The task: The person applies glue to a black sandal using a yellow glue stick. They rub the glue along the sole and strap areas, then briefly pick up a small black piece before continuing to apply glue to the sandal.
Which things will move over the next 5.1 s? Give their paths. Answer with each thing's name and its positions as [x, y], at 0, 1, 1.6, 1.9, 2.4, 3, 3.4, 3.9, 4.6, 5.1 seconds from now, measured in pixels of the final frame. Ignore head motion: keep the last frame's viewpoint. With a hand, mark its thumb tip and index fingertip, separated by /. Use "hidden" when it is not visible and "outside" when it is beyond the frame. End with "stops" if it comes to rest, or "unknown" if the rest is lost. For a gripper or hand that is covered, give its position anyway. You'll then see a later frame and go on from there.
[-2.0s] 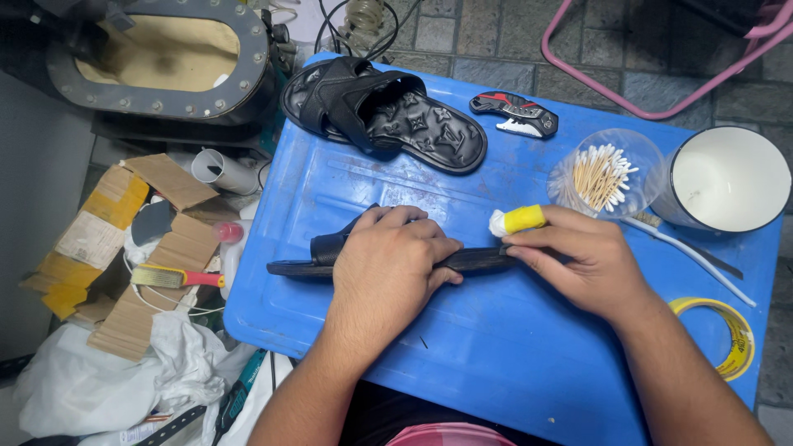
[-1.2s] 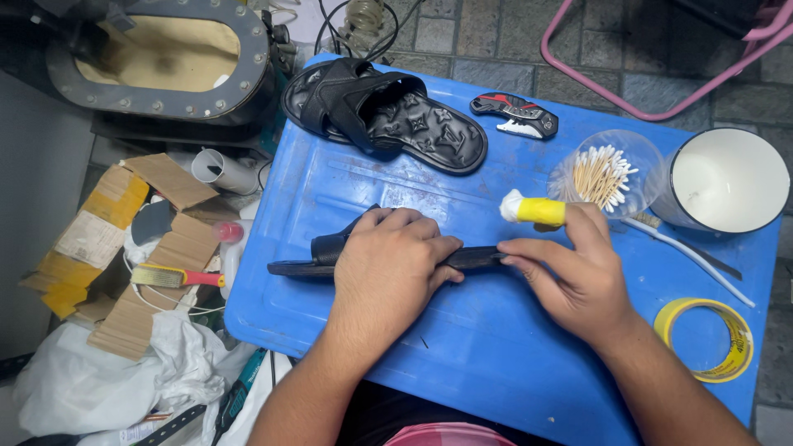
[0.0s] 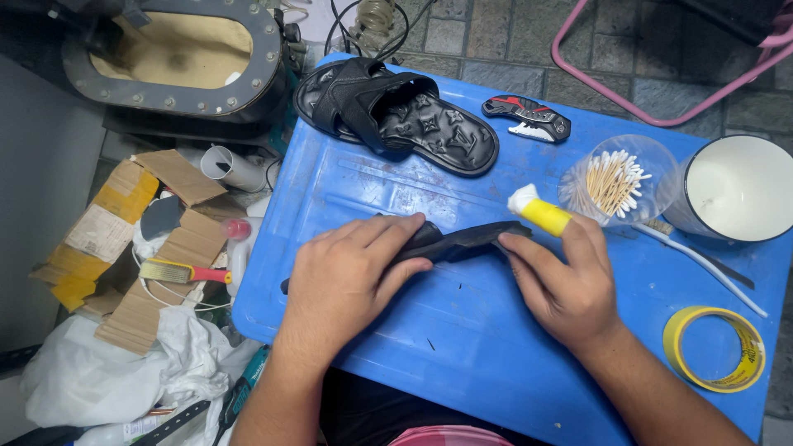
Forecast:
black cross-strap sandal: [415, 248] [403, 248] [406, 242] [409, 244] [410, 240] [404, 242] [405, 239] [409, 240] [409, 246] [437, 256]
small dark sandpaper piece: [501, 242] [451, 229] [448, 238] [453, 236] [452, 241] [518, 257] [504, 267] [491, 293] [501, 304] [515, 292]
left hand: [431, 268]/[422, 219] [425, 239]/[410, 195] [428, 252]/[411, 191] [429, 258]/[414, 193] [426, 257]/[413, 191] [427, 256]/[410, 191] [422, 239]/[407, 188] [418, 250]/[409, 184] [375, 290]/[360, 243] [403, 321]/[397, 283]
right hand: [508, 254]/[509, 233] [451, 242]/[458, 222] [452, 237]/[457, 230] [453, 246]/[461, 238] [449, 251]/[457, 241] [519, 263]/[532, 251] [506, 278]/[516, 261] [495, 314]/[492, 287] [517, 324]/[513, 303] [530, 296]/[521, 279]

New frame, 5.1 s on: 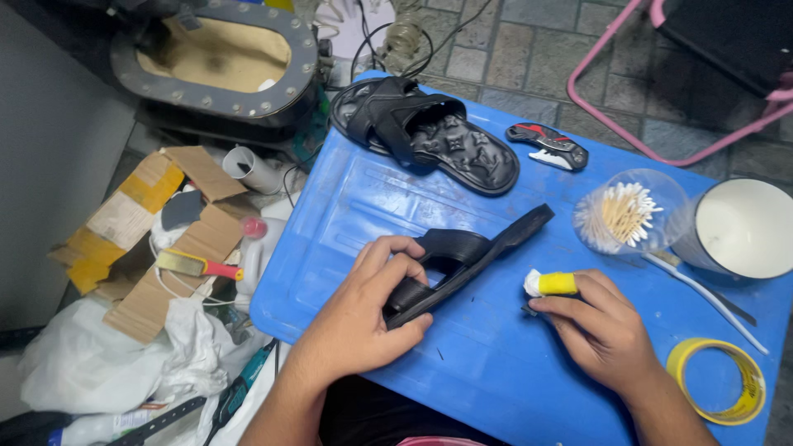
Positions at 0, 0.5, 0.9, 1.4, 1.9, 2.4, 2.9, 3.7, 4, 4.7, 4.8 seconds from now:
black cross-strap sandal: [461, 266] [480, 263] [479, 267] [465, 295] [460, 293] [459, 297] [455, 296] [457, 293] [467, 297] [462, 293] [458, 290]
small dark sandpaper piece: [530, 308] [577, 285] [584, 262] [558, 237] [528, 261] [517, 267] [514, 262] [554, 267] [539, 261] [591, 260] [558, 273]
left hand: [424, 327]/[420, 289] [498, 265]/[468, 231] [525, 247]/[522, 226] [511, 291]/[543, 228] [480, 304]/[542, 230] [475, 297]/[542, 231] [477, 292]/[542, 230] [502, 275]/[524, 244] [530, 279]/[541, 249] [515, 249]/[525, 243] [509, 246]/[516, 240]
right hand: [545, 314]/[538, 296] [592, 291]/[591, 274] [593, 273]/[599, 258] [562, 253]/[566, 229] [531, 269]/[544, 254] [515, 274]/[528, 259] [510, 284]/[514, 265] [549, 278]/[564, 263] [557, 267]/[558, 253] [585, 266]/[600, 250] [567, 280]/[590, 262]

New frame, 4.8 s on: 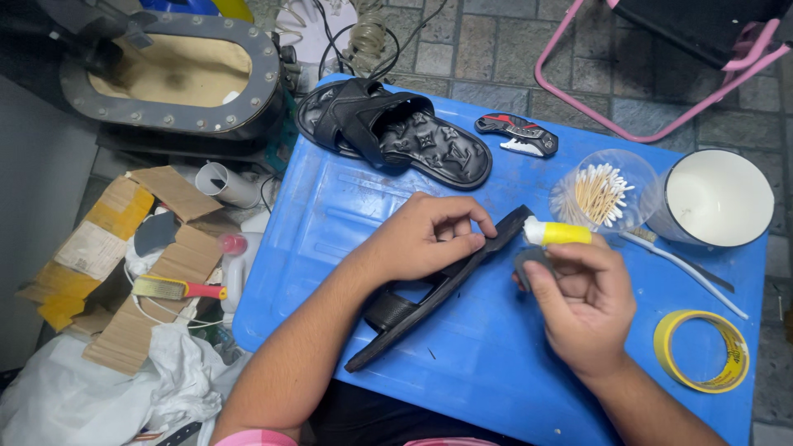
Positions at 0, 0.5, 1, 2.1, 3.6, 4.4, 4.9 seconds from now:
small dark sandpaper piece: [532, 264] [511, 246] [479, 277] [479, 279] [528, 231] [522, 232] [518, 237]
left hand: [481, 241]/[488, 235] [479, 242]/[481, 238] [476, 237]/[469, 247] [475, 237]/[467, 245] [468, 291]/[497, 223] [465, 290]/[494, 224] [426, 351]/[435, 285]
right hand: [540, 269]/[561, 250] [496, 276]/[496, 251] [478, 289]/[475, 266] [480, 288]/[475, 262] [529, 246]/[535, 233] [519, 247]/[526, 232] [514, 254]/[519, 237]

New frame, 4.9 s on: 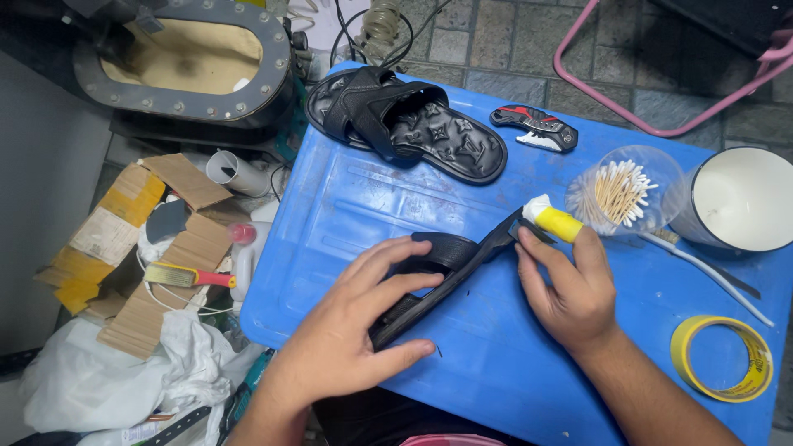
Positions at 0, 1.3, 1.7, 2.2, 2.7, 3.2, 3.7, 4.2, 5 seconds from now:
black cross-strap sandal: [449, 275] [471, 257] [469, 255] [469, 250] [468, 250] [470, 256] [466, 254] [461, 254] [456, 257]
small dark sandpaper piece: [523, 229] [500, 251] [489, 270] [483, 279] [489, 279] [500, 252] [494, 260] [473, 277] [474, 281]
left hand: [425, 348]/[435, 280] [456, 303]/[453, 265] [457, 300]/[454, 265] [457, 303]/[457, 265] [459, 303]/[456, 265] [461, 304]/[458, 266] [462, 306]/[454, 277] [457, 305]/[450, 278] [455, 306]/[443, 284]
right hand: [518, 247]/[525, 229] [486, 278]/[486, 255] [484, 283]/[483, 260] [480, 280]/[483, 262] [483, 281]/[485, 263] [489, 270]/[491, 248] [490, 283]/[483, 259] [485, 293]/[472, 270] [482, 294]/[476, 274]

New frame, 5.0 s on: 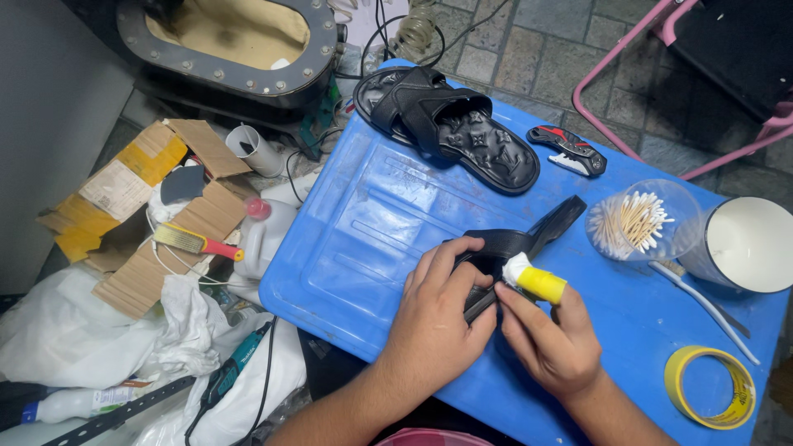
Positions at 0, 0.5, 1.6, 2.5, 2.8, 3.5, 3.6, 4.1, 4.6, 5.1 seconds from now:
small dark sandpaper piece: [507, 286] [519, 282] [534, 269] [533, 266] [527, 272] [514, 288] [529, 272] [519, 285] stops

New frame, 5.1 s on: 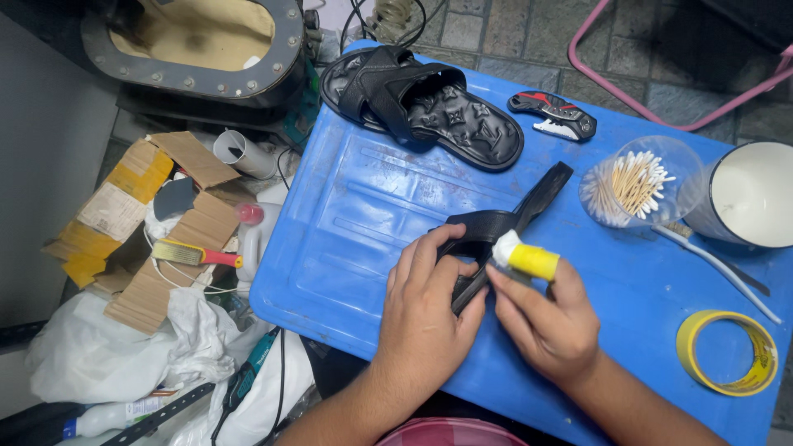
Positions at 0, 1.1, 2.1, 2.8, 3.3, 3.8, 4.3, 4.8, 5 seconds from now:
small dark sandpaper piece: [507, 271] [516, 254] [507, 286] [539, 258] [502, 272] [499, 279] [497, 284] [497, 273] [490, 289]
left hand: [479, 300]/[469, 271] [480, 298]/[470, 271] [498, 313]/[498, 268] [484, 300]/[478, 260] [485, 298]/[475, 268] stops
right hand: [495, 297]/[494, 273] [517, 271]/[522, 248] [507, 307]/[514, 253] [543, 273]/[544, 258] [509, 284]/[514, 262] [507, 280]/[513, 263] [505, 283]/[511, 266] [502, 289]/[502, 267] [501, 293]/[499, 269]

